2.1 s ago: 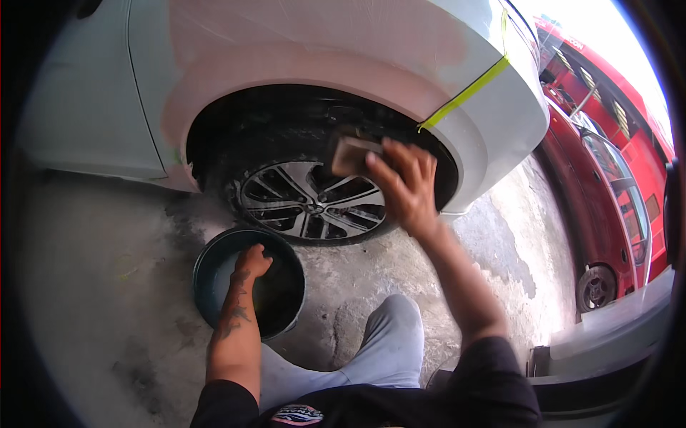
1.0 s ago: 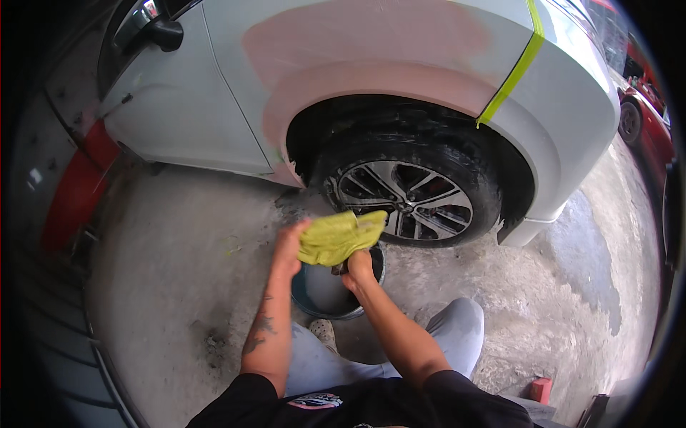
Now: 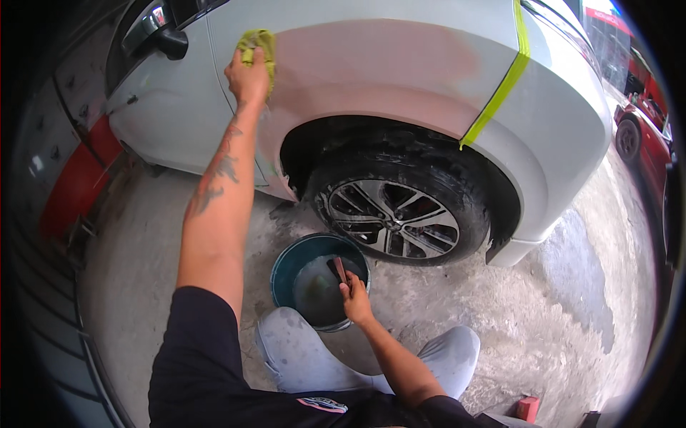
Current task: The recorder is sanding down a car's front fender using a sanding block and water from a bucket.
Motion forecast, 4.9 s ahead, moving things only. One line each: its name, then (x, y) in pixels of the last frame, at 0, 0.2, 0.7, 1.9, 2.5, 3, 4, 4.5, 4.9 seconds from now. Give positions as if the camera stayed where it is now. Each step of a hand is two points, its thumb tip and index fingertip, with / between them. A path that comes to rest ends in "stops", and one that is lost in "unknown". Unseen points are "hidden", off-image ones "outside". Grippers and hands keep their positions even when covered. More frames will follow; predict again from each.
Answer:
brown sanding block with sandpaper: (342, 274) (342, 272) (351, 273) (345, 265) (352, 288) (357, 279) stops
yellow-green cloth: (257, 56) (374, 33) (390, 77) (317, 287) stops
left hand: (265, 46)/(246, 44) (387, 41)/(356, 10) (380, 90)/(381, 56) (327, 286)/(330, 273) (282, 95)/(296, 54) (447, 104)/(496, 75) (327, 92)/(348, 55) (281, 113)/(288, 79) (388, 102)/(429, 75)
right hand: (341, 281)/(348, 268) (343, 281)/(349, 269) (349, 283)/(353, 269) (344, 275)/(349, 265) (344, 296)/(356, 289) (347, 288)/(362, 283) (356, 289)/(370, 287) stops

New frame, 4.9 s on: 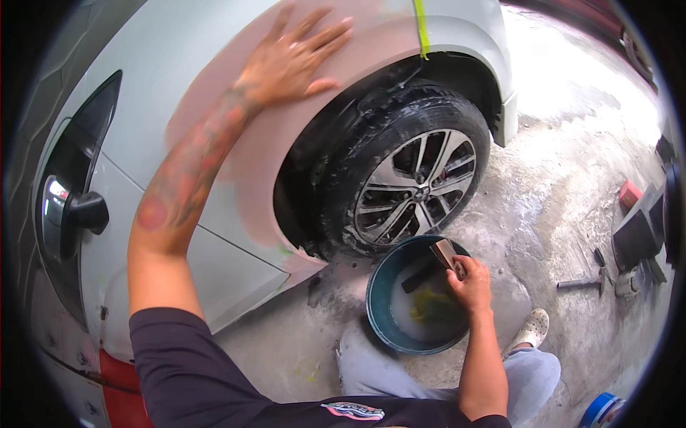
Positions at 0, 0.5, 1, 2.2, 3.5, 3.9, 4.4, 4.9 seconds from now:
brown sanding block with sandpaper: (448, 259) (446, 257) (449, 257) (454, 256) (458, 255) (452, 256) (429, 264) (425, 262)
yellow-green cloth: (431, 304) (431, 304) (431, 304) (431, 304) (423, 307) (417, 299) (422, 292) (397, 303)
left hand: (336, 78)/(349, 28) (356, 65)/(369, 19) (322, 85)/(333, 37) (264, 169)/(251, 122) (448, 313)/(446, 309) (423, 284)/(423, 287) (427, 279)/(420, 260) (399, 287)/(392, 272)
right hand: (451, 270)/(457, 256) (449, 269)/(456, 255) (451, 269)/(458, 256) (455, 267)/(462, 254) (459, 265)/(466, 251) (453, 266)/(460, 252) (431, 285)/(436, 266) (426, 272)/(430, 262)

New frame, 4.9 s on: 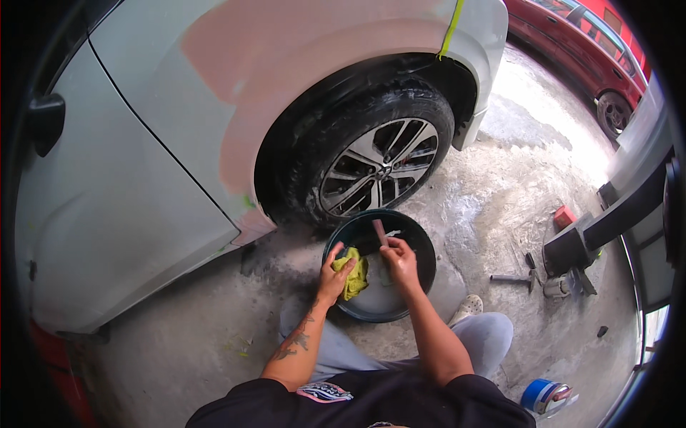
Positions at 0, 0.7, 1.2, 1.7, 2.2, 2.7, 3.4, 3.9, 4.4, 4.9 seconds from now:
brown sanding block with sandpaper: (381, 235) (315, 217) (241, 133) (294, 54) (253, 47) (280, 41) (234, 41) (302, 17) (360, 2) (357, 2)
yellow-green cloth: (352, 272) (298, 237) outside hidden outside outside outside outside outside outside
left hand: (354, 257)/(344, 243) (326, 216)/(304, 195) (220, 25)/(241, 12) unknown
right hand: (381, 245)/(384, 237) (329, 239)/(332, 217) (240, 100)/(285, 105) (287, 39)/(328, 48) (242, 41)/(282, 48) (260, 45)/(298, 45) (217, 49)/(251, 41) (280, 23)/(316, 21) (343, 1)/(377, 10) (325, 18)/(359, 9)

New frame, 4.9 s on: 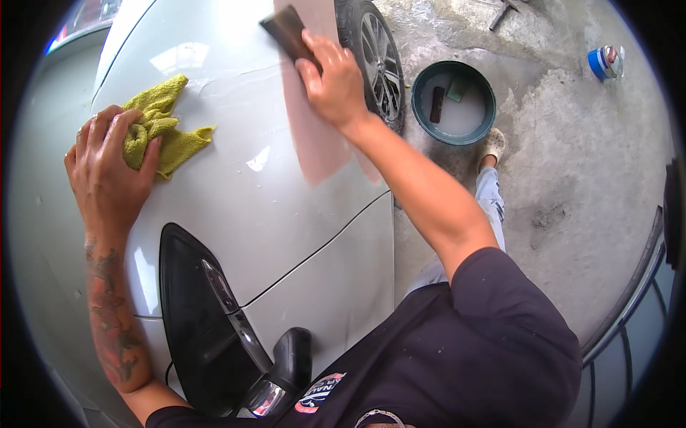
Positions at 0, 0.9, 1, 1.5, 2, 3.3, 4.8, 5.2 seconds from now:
brown sanding block with sandpaper: (294, 40) (308, 66) (302, 130) (304, 161) (334, 118) (309, 81) (287, 2) outside
yellow-green cloth: (161, 126) (159, 128) (154, 133) (152, 136) (160, 129) (171, 134) (178, 51) (177, 50)
left hand: (142, 138)/(130, 112) (139, 137)/(128, 111) (135, 143)/(123, 118) (130, 147)/(120, 121) (137, 135)/(125, 113) (147, 144)/(141, 122) (155, 52)/(156, 37) (154, 49)/(154, 35)
right hand: (301, 70)/(304, 41) (324, 89)/(320, 62) (323, 149)/(317, 126) (316, 172)/(317, 143) (327, 139)/(341, 117) (308, 101)/(315, 66) (281, 15)/outside (282, 3)/outside

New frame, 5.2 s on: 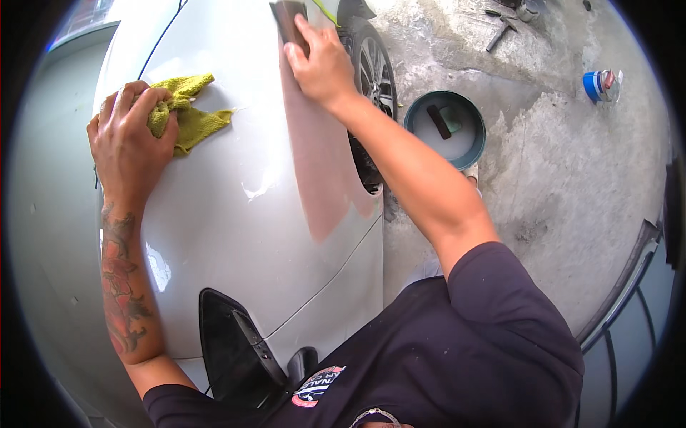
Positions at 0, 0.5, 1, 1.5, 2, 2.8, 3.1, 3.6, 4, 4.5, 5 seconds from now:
brown sanding block with sandpaper: (293, 30) (298, 67) (306, 80) (316, 100) (302, 126) (297, 82) (319, 39) (304, 82) (314, 88) (308, 154) (323, 185)
yellow-green cloth: (185, 111) (182, 110) (178, 105) (180, 107) (180, 113) (180, 116) (182, 112) (177, 116) (175, 114) (167, 114) (173, 104)
left hand: (160, 109)/(158, 94) (159, 103)/(156, 89) (161, 98)/(153, 85) (163, 101)/(155, 92) (161, 108)/(152, 97) (160, 114)/(152, 100) (160, 114)/(155, 99) (156, 115)/(149, 100) (154, 110)/(148, 98) (144, 110)/(141, 98) (151, 97)/(146, 85)
right hand: (289, 52)/(301, 23) (298, 95)/(308, 61) (307, 103)/(314, 69) (316, 119)/(330, 89) (306, 144)/(319, 112) (300, 94)/(316, 68) (313, 50)/(332, 35) (301, 102)/(317, 73) (311, 105)/(325, 79) (311, 173)/(324, 138) (322, 206)/(334, 171)

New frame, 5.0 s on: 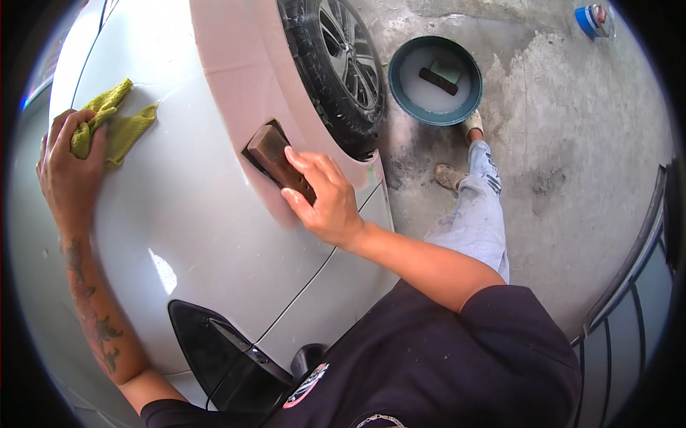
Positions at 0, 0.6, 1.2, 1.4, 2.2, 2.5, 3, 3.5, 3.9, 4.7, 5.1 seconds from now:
brown sanding block with sandpaper: (281, 164) (282, 114) (284, 164) (282, 132) (303, 135) (284, 158) (289, 132) (262, 180) (252, 177) (226, 110) (221, 63)
yellow-green cloth: (110, 124) (110, 122) (114, 118) (114, 127) (125, 131) (139, 158) (173, 182) (140, 156) (113, 139) (123, 137) (129, 135)
left hand: (88, 125)/(82, 116) (87, 125)/(80, 113) (96, 114)/(86, 108) (101, 122)/(87, 127) (103, 140)/(99, 132) (116, 163)/(109, 152) (160, 189)/(151, 181) (124, 168)/(118, 156) (98, 149)/(93, 141) (105, 146)/(102, 135) (109, 144)/(106, 133)
right hand: (287, 188)/(290, 145) (289, 150)/(291, 110) (298, 183)/(299, 146) (288, 157)/(291, 121) (305, 161)/(311, 126) (290, 180)/(292, 145) (294, 151)/(301, 117) (274, 191)/(272, 147) (258, 188)/(258, 142) (240, 130)/(240, 87) (226, 87)/(230, 49)

